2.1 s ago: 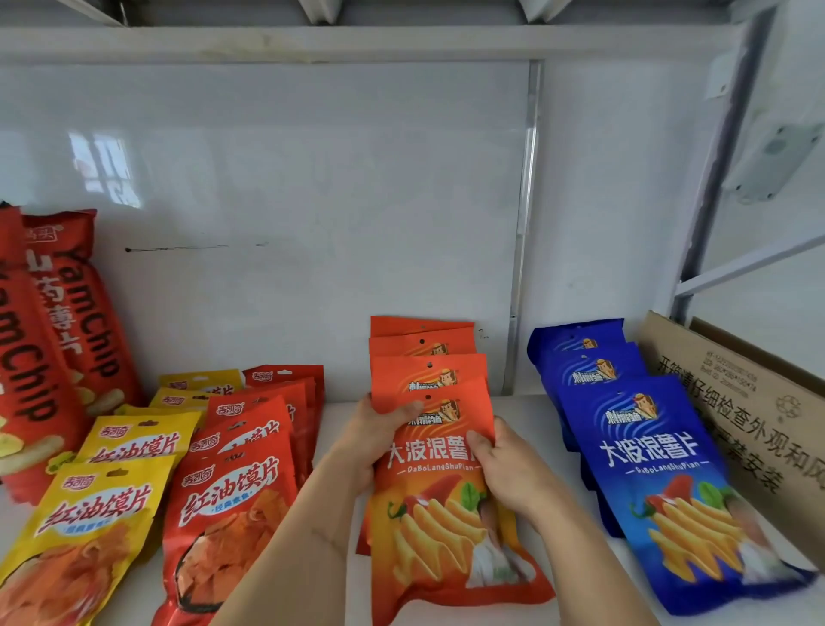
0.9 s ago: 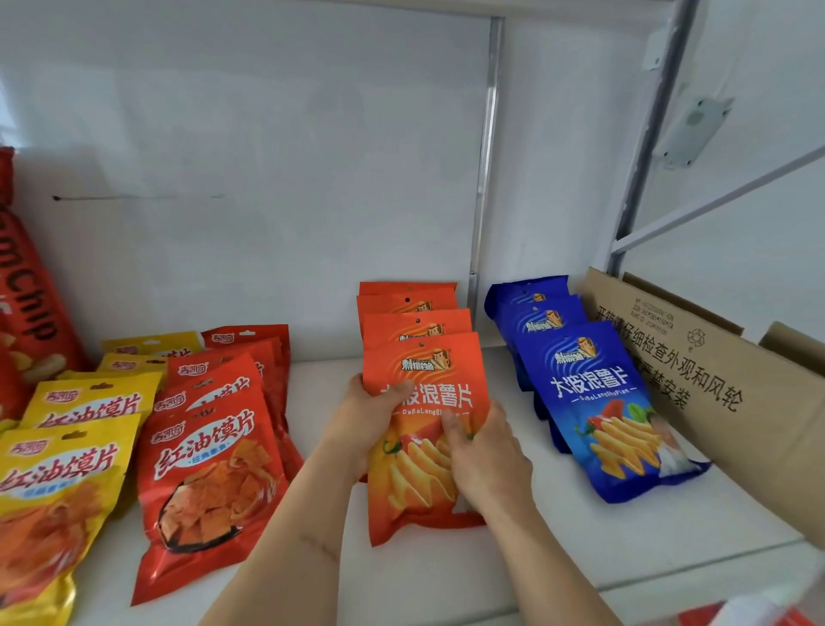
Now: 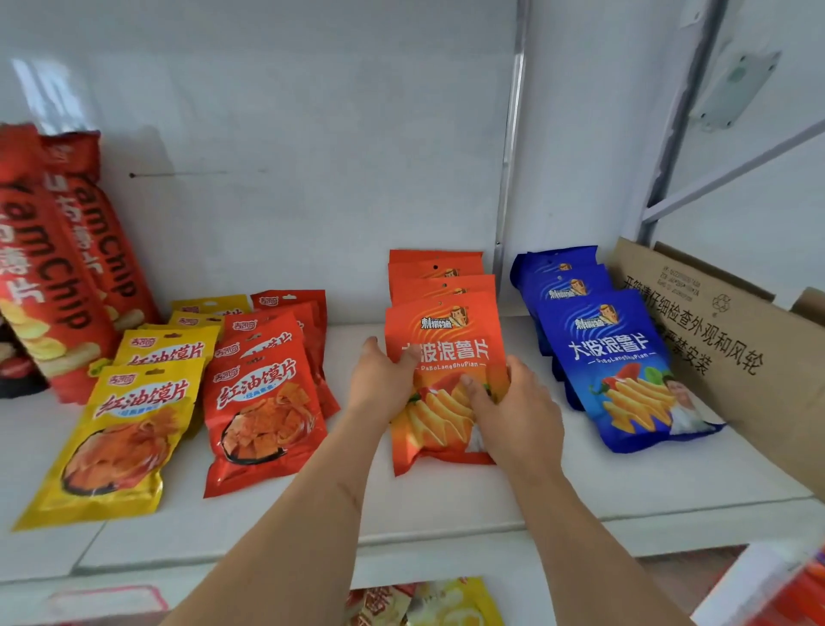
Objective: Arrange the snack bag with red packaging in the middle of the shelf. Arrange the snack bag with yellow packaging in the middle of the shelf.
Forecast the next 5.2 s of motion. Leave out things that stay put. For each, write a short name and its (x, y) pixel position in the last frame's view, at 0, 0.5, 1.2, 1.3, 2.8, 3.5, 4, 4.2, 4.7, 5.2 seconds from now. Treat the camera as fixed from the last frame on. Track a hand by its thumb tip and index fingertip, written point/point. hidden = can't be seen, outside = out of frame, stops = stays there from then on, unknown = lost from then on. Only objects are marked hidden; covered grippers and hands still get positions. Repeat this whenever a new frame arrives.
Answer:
flat red snack bag: (262, 413) (262, 413) (270, 415) (274, 413) (293, 400) (315, 406) (320, 401) (314, 400) (330, 399) (330, 399)
left hand: (415, 339)/(376, 335) (273, 365)/(228, 349) (260, 369)/(226, 347) (264, 367)/(237, 352) (285, 329)/(285, 330) (317, 327)/(312, 331) (320, 331)/(303, 331) (312, 327)/(299, 328) (142, 373)/(103, 351) (119, 393)/(93, 358)
right hand: (465, 372)/(497, 365) (391, 378)/(400, 352) (283, 385)/(312, 371) (286, 382)/(316, 368) (280, 314)/(306, 326) (316, 376)/(366, 360) (322, 378)/(366, 366) (321, 378)/(355, 372) (189, 410)/(222, 396) (137, 419)/(189, 407)

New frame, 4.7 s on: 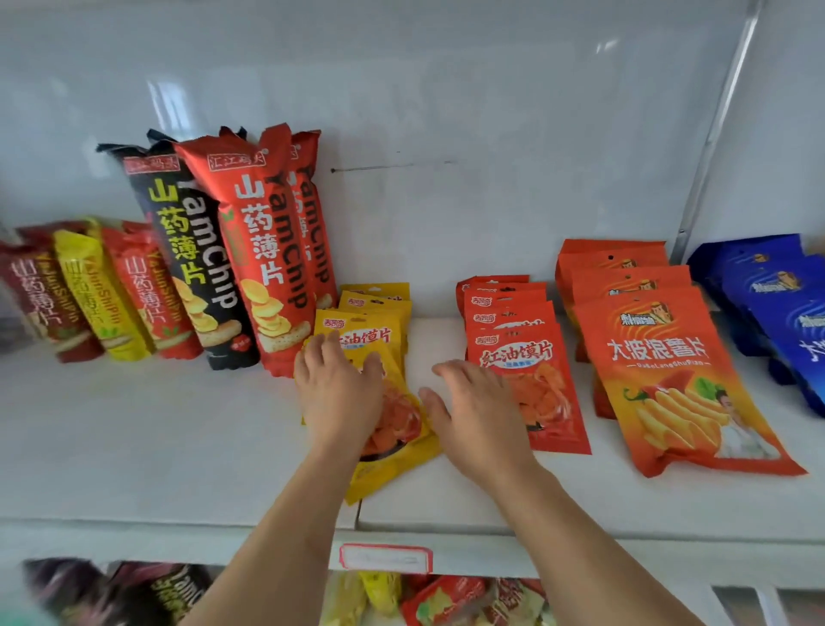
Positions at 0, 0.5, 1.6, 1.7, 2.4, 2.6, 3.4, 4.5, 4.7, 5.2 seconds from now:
flat yellow snack bag: (384, 419) (348, 409) (360, 401) (362, 399) (371, 395) (373, 394) (381, 395) (385, 394) (398, 393) (394, 390)
left hand: (370, 351)/(331, 330) (344, 369)/(316, 337) (361, 339)/(355, 336) (366, 335)/(361, 337) (378, 323)/(370, 325) (378, 318)/(372, 318) (374, 306)/(371, 310) (391, 320)/(386, 320) (399, 320)/(393, 318) (388, 325)/(376, 332)
right hand: (426, 388)/(437, 378) (373, 393)/(404, 386) (383, 359)/(409, 355) (386, 357)/(413, 354) (395, 351)/(420, 347) (397, 351)/(421, 347) (395, 318)/(427, 323) (394, 367)/(443, 347) (403, 367)/(448, 350) (400, 374)/(430, 375)

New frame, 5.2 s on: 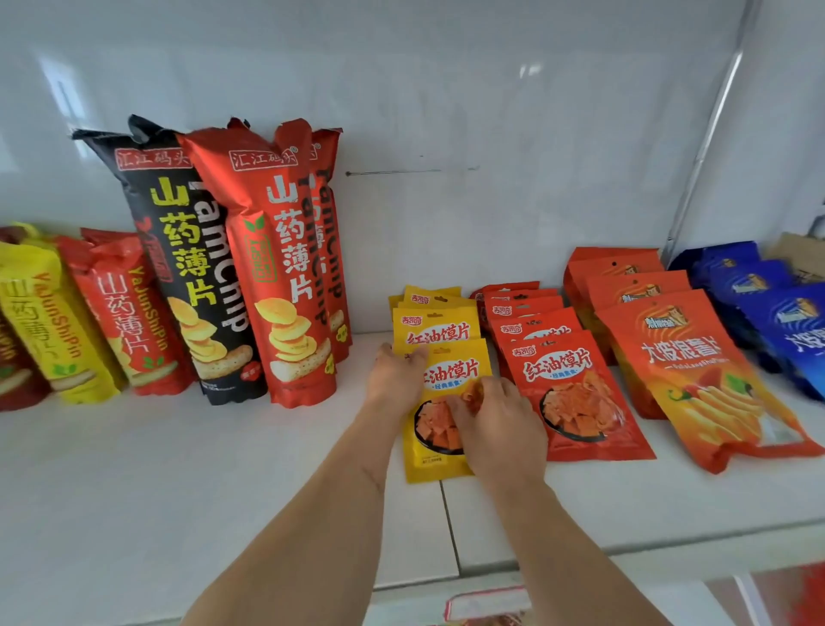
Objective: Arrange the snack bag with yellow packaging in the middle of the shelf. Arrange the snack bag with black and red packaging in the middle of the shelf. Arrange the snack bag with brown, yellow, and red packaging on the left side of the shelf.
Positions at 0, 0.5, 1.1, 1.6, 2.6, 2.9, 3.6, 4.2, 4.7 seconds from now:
flat yellow snack bag: (442, 410) (454, 397) stops
tall red YamChip bag: (277, 265) (277, 265) (277, 265) (278, 270) (288, 267) (292, 265) (301, 265) stops
small yellow yam chip bag: (54, 320) (54, 320) (54, 320) (54, 320) (54, 320) (54, 320) (54, 320) (54, 320) (80, 313)
left hand: (424, 340)/(401, 347) (364, 400)/(356, 388) (255, 407)/(256, 405) (206, 338)/(157, 315) (241, 346)/(193, 313) (239, 351)/(193, 315) (245, 350)/(200, 331) (125, 381)/(116, 372) (83, 366)/(45, 349)
right hand: (451, 393)/(477, 390) (428, 420)/(434, 418) (324, 386)/(335, 384) (271, 346)/(326, 314) (247, 263)/(329, 220) (254, 264)/(333, 222) (258, 294)/(347, 254) (134, 339)/(153, 315) (48, 301)/(124, 249)

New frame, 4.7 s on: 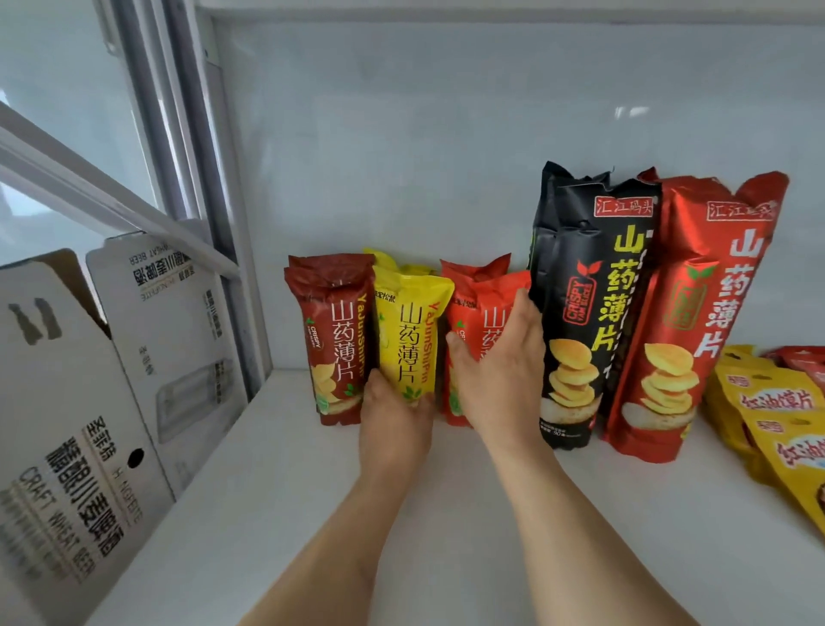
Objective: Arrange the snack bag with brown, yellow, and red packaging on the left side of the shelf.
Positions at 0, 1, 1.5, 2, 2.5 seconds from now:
left hand: (426, 392)/(380, 370) (430, 397)/(372, 373) (356, 369)/(305, 360) (358, 387)/(323, 363) (352, 383)/(316, 359)
right hand: (452, 332)/(529, 288) (456, 330)/(511, 312) (398, 339)/(457, 302) (380, 334)/(456, 291) (383, 334)/(448, 293)

